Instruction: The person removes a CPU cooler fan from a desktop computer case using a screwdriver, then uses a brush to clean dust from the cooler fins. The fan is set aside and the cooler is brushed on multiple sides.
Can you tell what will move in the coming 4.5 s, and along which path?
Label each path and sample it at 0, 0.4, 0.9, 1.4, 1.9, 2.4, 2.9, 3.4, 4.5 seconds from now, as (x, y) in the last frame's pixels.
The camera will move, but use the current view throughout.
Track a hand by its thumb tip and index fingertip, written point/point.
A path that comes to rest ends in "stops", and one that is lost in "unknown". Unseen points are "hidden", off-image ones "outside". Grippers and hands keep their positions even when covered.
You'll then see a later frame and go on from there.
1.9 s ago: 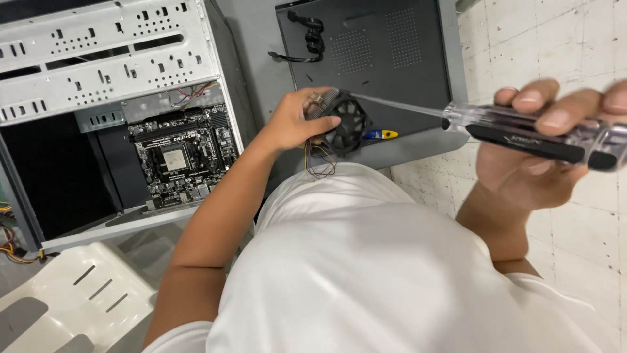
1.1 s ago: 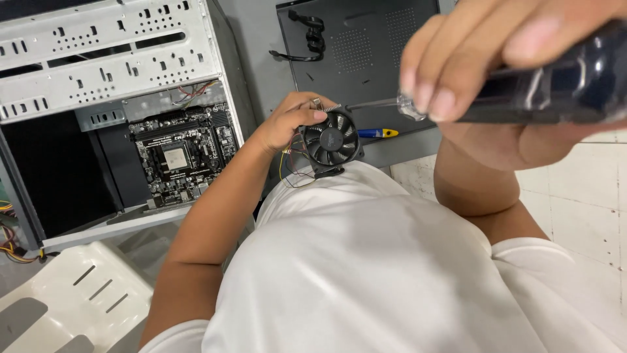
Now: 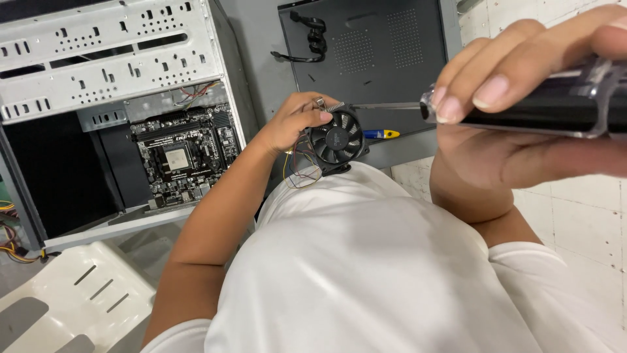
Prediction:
clear and black handled screwdriver: (485, 106) (471, 135) (466, 147) (480, 136) (482, 147) (481, 139) (420, 70) (348, 95) (349, 99)
black cooler fan with wires: (337, 137) (336, 140) (338, 142) (337, 139) (337, 148) (337, 145) (325, 127) (331, 130) (331, 135)
finned aluminium heatsink: (323, 108) (324, 110) (325, 113) (325, 109) (326, 118) (326, 116) (310, 110) (315, 110) (317, 112)
left hand: (329, 116)/(342, 110) (329, 118)/(343, 113) (330, 119)/(343, 113) (329, 117)/(343, 110) (333, 124)/(348, 118) (333, 123)/(345, 117) (325, 112)/(302, 122) (330, 114)/(306, 122) (331, 115)/(307, 112)
right hand: outside/(597, 32) (494, 146)/(511, 101) outside/(475, 121) (528, 223)/(529, 101) (579, 247)/(570, 105) (562, 192)/(518, 141) (384, 81)/(393, 50) (335, 105)/(337, 92) (338, 106)/(337, 92)

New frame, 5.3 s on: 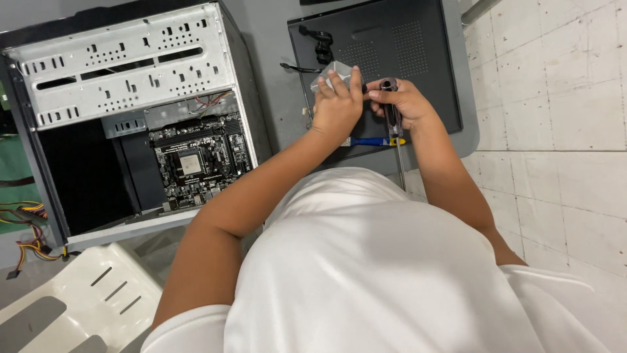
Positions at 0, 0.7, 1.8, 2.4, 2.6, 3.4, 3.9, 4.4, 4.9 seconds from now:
clear and black handled screwdriver: (394, 123) (485, 53) (474, 53) (455, 70) (408, 68) (372, 84) (512, 63) (402, 124) (411, 113)
black cooler fan with wires: (359, 93) (345, 81) (349, 82) (343, 77) (349, 74) (321, 63) (311, 66) stops
finned aluminium heatsink: (333, 80) (337, 70) (332, 68) (329, 67) (330, 70) (300, 56) (286, 59) stops
left hand: (353, 90)/(354, 68) (348, 88)/(331, 55) (347, 80)/(332, 56) (339, 90)/(325, 53) (338, 88)/(333, 55) (318, 64)/(296, 40) (290, 68)/(286, 53) (297, 72)/(283, 54) (299, 73)/(283, 52)
right hand: (366, 94)/(368, 89) (571, 17)/(558, 24) (562, 28)/(536, 35) (499, 40)/(494, 48) (386, 66)/(392, 64) (369, 94)/(381, 89) (576, 68)/(557, 48) (452, 139)/(442, 117) (458, 126)/(448, 105)

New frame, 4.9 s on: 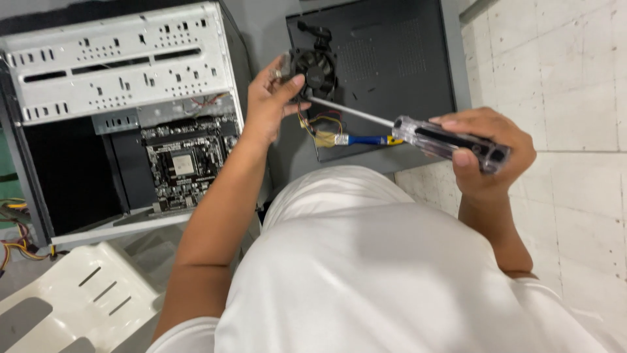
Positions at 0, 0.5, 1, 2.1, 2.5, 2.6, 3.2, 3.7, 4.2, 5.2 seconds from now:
clear and black handled screwdriver: (411, 131) (416, 135) (411, 128) (394, 143) (416, 129) (411, 128) (372, 136) (376, 140) (378, 139) (384, 123)
black cooler fan with wires: (313, 75) (316, 78) (314, 75) (316, 97) (320, 88) (315, 82) (293, 57) (292, 64) (295, 71) (301, 73)
finned aluminium heatsink: (287, 68) (288, 73) (286, 70) (288, 87) (298, 82) (295, 75) (277, 49) (270, 57) (271, 66) (273, 66)
left hand: (300, 82)/(285, 59) (302, 83)/(287, 59) (299, 80)/(291, 59) (305, 79)/(293, 91) (316, 88)/(292, 66) (312, 86)/(289, 61) (295, 70)/(266, 43) (290, 67)/(261, 46) (290, 71)/(264, 55) (289, 69)/(270, 58)
right hand: (458, 148)/(449, 125) (475, 156)/(455, 128) (470, 140)/(453, 122) (440, 169)/(422, 169) (450, 129)/(461, 125) (453, 124)/(448, 128) (419, 136)/(398, 155) (405, 164)/(397, 143) (406, 165)/(411, 133) (425, 160)/(455, 119)

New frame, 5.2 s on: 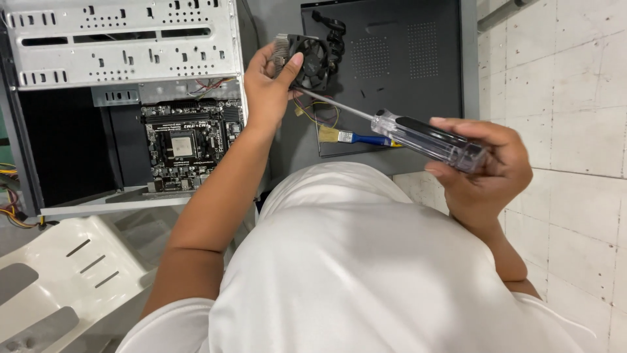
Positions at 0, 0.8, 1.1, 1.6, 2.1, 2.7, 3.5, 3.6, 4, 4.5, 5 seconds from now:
clear and black handled screwdriver: (392, 126) (375, 150) (359, 154) (322, 132) (403, 95) (400, 124) (388, 143) (389, 146) (401, 129) (392, 139) (393, 140)
black cooler fan with wires: (310, 63) (361, 123) (352, 123) (346, 114) (330, 68) (324, 58) (319, 61) (322, 60) (317, 63) stops
finned aluminium heatsink: (282, 53) (342, 100) (335, 102) (332, 88) (302, 60) (293, 53) (290, 57) stops
left hand: (298, 58)/(279, 44) (356, 100)/(350, 103) (351, 94)/(339, 113) (345, 92)/(338, 89) (313, 66)/(314, 61) (304, 57)/(302, 46) (308, 63)/(301, 49) (311, 65)/(302, 49) (309, 67)/(291, 54) (308, 65)/(288, 49) (308, 66)/(284, 50)
right hand: (430, 168)/(464, 129) (483, 202)/(405, 157) (433, 218)/(393, 136) (368, 173)/(332, 108) (457, 107)/(485, 64) (456, 155)/(451, 142) (414, 181)/(441, 140) (412, 188)/(464, 142) (450, 155)/(464, 135) (428, 167)/(441, 148) (421, 165)/(434, 152)

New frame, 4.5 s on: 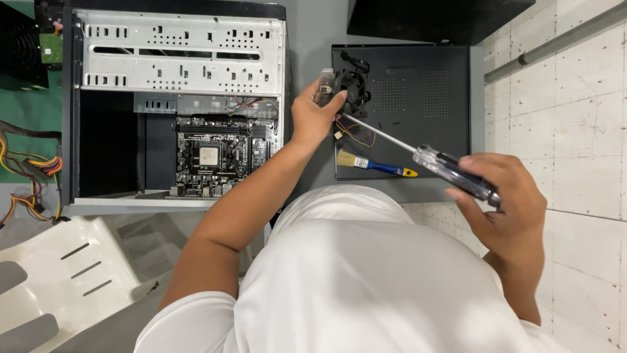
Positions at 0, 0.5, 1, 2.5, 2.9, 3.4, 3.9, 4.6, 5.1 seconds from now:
clear and black handled screwdriver: (426, 158) (427, 159) (430, 149) (472, 154) (446, 147) (428, 147) (431, 140) stops
black cooler fan with wires: (351, 93) (351, 93) (353, 89) (354, 90) (351, 90) (354, 93) (374, 122) (456, 87) (451, 98)
finned aluminium heatsink: (326, 85) (327, 85) (326, 83) (338, 82) (334, 83) (341, 92) (355, 107) (349, 99) (346, 96)
metal heatsink retention clip: hidden hidden hidden hidden hidden (385, 99) (353, 98) (364, 99) (359, 102)
left hand: (344, 93)/(325, 79) (344, 94)/(321, 80) (341, 89)/(336, 79) (352, 97)/(330, 72) (349, 93)/(333, 71) (339, 89)/(339, 93) (366, 112)/(364, 92) (350, 99)/(342, 81) (352, 97)/(346, 79)
right hand: (456, 186)/(469, 169) (449, 183)/(463, 172) (470, 176)/(486, 169) (513, 176)/(533, 172) (483, 162)/(492, 161) (452, 166)/(463, 166) (365, 150)/(392, 94) (439, 94)/(467, 84) (381, 135)/(386, 125)

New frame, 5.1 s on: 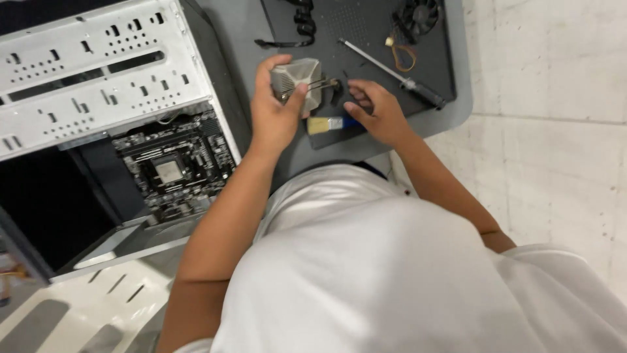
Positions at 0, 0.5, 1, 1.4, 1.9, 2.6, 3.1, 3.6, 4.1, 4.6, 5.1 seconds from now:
finned aluminium heatsink: (298, 83) (299, 78) (309, 79) (317, 75) (316, 62) (311, 61) (312, 61) (314, 65) (324, 82) (318, 89) (317, 94)
blue and yellow paintbrush: (347, 123) (389, 98) (430, 119) (396, 133) (403, 97) (394, 105) (376, 109) (373, 119) (369, 79) (457, 78) (382, 135)
metal heatsink retention clip: (315, 86) (334, 65) (354, 91) hidden hidden hidden (340, 92) (324, 105) (355, 143) (384, 178) (384, 178)
left hand: (305, 84)/(291, 61) (296, 78)/(281, 51) (306, 76)/(286, 48) (320, 71)/(298, 39) (315, 68)/(298, 30) (317, 73)/(299, 32) (289, 58)/(292, 36) (289, 54)/(296, 33) (315, 68)/(314, 51) (323, 70)/(311, 57) (326, 77)/(307, 70)
right hand: (352, 103)/(355, 86) (399, 122)/(402, 103) (448, 188)/(416, 125) (390, 128)/(382, 105) (360, 77)/(360, 55) (348, 86)/(341, 57) (343, 101)/(337, 94) (344, 98)/(334, 75) (364, 102)/(370, 107) (422, 78)/(397, 92) (354, 117)/(353, 104)

